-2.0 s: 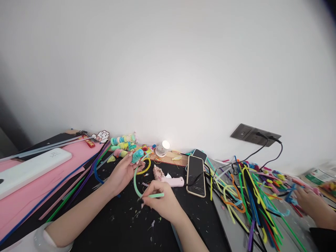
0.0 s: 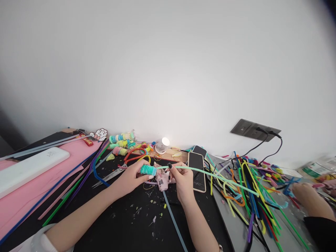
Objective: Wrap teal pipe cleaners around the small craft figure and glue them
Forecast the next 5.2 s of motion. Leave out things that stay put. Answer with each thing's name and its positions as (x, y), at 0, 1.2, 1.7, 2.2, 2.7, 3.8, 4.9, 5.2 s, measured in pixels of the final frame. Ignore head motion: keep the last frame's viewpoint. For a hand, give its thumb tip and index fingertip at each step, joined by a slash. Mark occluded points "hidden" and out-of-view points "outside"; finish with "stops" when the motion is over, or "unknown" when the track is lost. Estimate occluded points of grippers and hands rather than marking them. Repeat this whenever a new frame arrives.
teal pipe-cleaner craft figure: (149, 170) (151, 175) (149, 171) (149, 175) (150, 173) (149, 177) stops
long mint-green pipe cleaner: (205, 172) (193, 165) (193, 168) (202, 186) (198, 164) (208, 169) stops
left hand: (151, 176)/(150, 171) (151, 175)/(153, 179) (149, 172)/(151, 173) (153, 176)/(153, 178) (152, 176)/(151, 174) (153, 182)/(150, 179) stops
right hand: (169, 164)/(171, 170) (158, 171)/(162, 177) (163, 168)/(168, 176) (155, 178)/(156, 178) (169, 164)/(171, 169) (157, 177)/(166, 176) (155, 177)/(162, 181) (156, 177)/(163, 180)

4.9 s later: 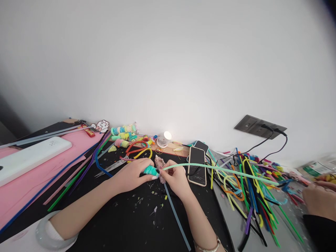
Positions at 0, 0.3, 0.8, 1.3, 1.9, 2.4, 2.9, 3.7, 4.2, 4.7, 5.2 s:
teal pipe-cleaner craft figure: (151, 171) (151, 169) (151, 170) (151, 171) (151, 172) (151, 171) (150, 172) (152, 175) (154, 180) (153, 174) (145, 158)
long mint-green pipe cleaner: (213, 167) (212, 166) (214, 166) (218, 168) (223, 178) (225, 184) (224, 182) (196, 148) (180, 150) (166, 148) (172, 141)
left hand: (156, 175)/(152, 173) (155, 174)/(150, 172) (155, 175)/(151, 173) (155, 176)/(151, 173) (155, 176)/(151, 173) (155, 175)/(150, 174) (155, 175)/(151, 173) (153, 179)/(156, 176) (154, 183)/(157, 182) (157, 178)/(157, 173) (151, 159)/(148, 155)
right hand: (157, 170)/(164, 173) (158, 170)/(164, 173) (157, 170)/(164, 173) (159, 171)/(165, 174) (160, 172)/(164, 175) (159, 171)/(165, 175) (159, 172)/(164, 176) (163, 164)/(167, 174) (160, 164)/(167, 175) (168, 165)/(163, 156) (174, 174)/(169, 163)

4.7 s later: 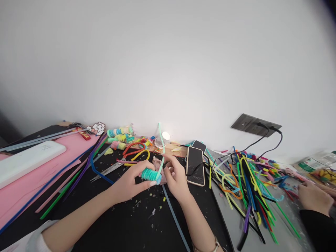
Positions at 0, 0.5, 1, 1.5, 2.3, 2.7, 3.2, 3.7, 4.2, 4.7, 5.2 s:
teal pipe-cleaner craft figure: (151, 176) (142, 160) (139, 154) (142, 161) (143, 163) (144, 164) (145, 164) (145, 165) (144, 162) (151, 176) (154, 182)
long mint-green pipe cleaner: (163, 149) (169, 142) (160, 131) (170, 144) (168, 145) (168, 144) (168, 143) (171, 145) (171, 143) (172, 150) (177, 151)
pink hot glue gun: (159, 169) (161, 172) (162, 167) (178, 163) (175, 164) (175, 164) (176, 164) (176, 163) (162, 170) (159, 168) (159, 168)
left hand: (154, 179)/(154, 175) (148, 161)/(145, 157) (142, 155)/(142, 153) (140, 161)/(144, 158) (141, 163)/(147, 159) (141, 163)/(146, 160) (141, 164)/(147, 160) (142, 164)/(147, 161) (142, 163)/(146, 160) (151, 178)/(154, 176) (152, 182)/(157, 182)
right hand: (165, 166)/(160, 157) (172, 175)/(167, 164) (168, 174)/(163, 163) (169, 168)/(171, 170) (167, 170)/(168, 176) (168, 168)/(169, 174) (169, 167)/(170, 174) (167, 167)/(170, 172) (170, 175)/(164, 164) (166, 163)/(168, 167) (164, 163)/(168, 171)

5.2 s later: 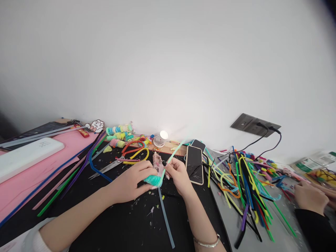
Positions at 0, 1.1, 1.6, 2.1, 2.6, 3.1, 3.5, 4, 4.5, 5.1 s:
teal pipe-cleaner craft figure: (153, 180) (151, 175) (147, 164) (144, 159) (143, 159) (143, 159) (142, 159) (143, 162) (144, 164) (145, 164)
long mint-green pipe cleaner: (176, 150) (168, 145) (170, 157) (181, 166) (181, 166) (182, 165) (181, 166) (181, 168) (181, 170) (181, 172)
left hand: (151, 181)/(156, 180) (152, 177)/(156, 172) (147, 165)/(151, 162) (144, 156)/(142, 160) (145, 156)/(141, 160) (148, 158)/(146, 157) (146, 159)/(144, 156) (145, 161)/(144, 159) (145, 164)/(147, 160) (145, 165)/(148, 161)
right hand: (163, 162)/(167, 170) (165, 160)/(166, 163) (165, 162)/(158, 163) (161, 166)/(152, 165) (160, 167)/(151, 166) (159, 167)/(151, 167) (158, 168)/(149, 165) (157, 169)/(148, 165) (158, 168)/(148, 164) (159, 170)/(154, 160)

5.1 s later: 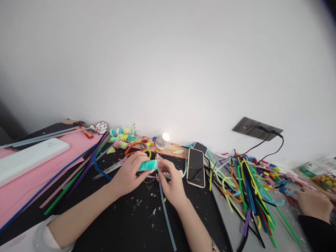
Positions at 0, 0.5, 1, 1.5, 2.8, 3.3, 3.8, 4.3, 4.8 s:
teal pipe-cleaner craft figure: (148, 166) (148, 166) (148, 166) (150, 164) (150, 167) (150, 167) (144, 158) (142, 158) (140, 158)
long mint-green pipe cleaner: (183, 174) (183, 175) (183, 176) (184, 178) (184, 178) (184, 179) (168, 166) (165, 164) (162, 162)
left hand: (148, 166)/(151, 162) (149, 167)/(151, 164) (149, 167)/(151, 164) (150, 167)/(154, 159) (151, 170)/(155, 162) (152, 170)/(154, 162) (146, 155)/(147, 153) (143, 153)/(142, 160) (142, 152)/(138, 160)
right hand: (161, 172)/(157, 162) (160, 172)/(155, 163) (160, 172)/(154, 163) (163, 170)/(155, 163) (162, 170)/(154, 164) (162, 171)/(157, 162) (165, 167)/(162, 159) (168, 165)/(161, 165) (170, 164)/(163, 161)

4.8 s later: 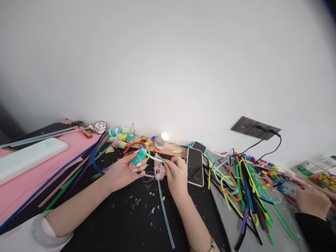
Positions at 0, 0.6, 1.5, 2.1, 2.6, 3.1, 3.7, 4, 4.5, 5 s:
teal pipe-cleaner craft figure: (139, 157) (132, 149) (138, 154) (139, 155) (139, 156) (137, 153) (138, 155) stops
long mint-green pipe cleaner: (161, 161) (164, 154) (176, 164) (178, 166) (178, 166) (173, 160) (176, 164) stops
pink hot glue gun: (160, 169) (160, 169) (167, 166) stops
left hand: (140, 151)/(137, 159) (132, 146)/(129, 151) (140, 151)/(137, 157) (140, 151)/(141, 155) (139, 151)/(141, 154) (137, 150)/(136, 156) (139, 151)/(137, 157) (140, 151)/(139, 155) (140, 151)/(139, 153) (140, 151)/(140, 151)
right hand: (168, 162)/(162, 160) (169, 176)/(165, 164) (158, 170)/(155, 165) (157, 171)/(156, 170) (156, 173)/(155, 171) unknown

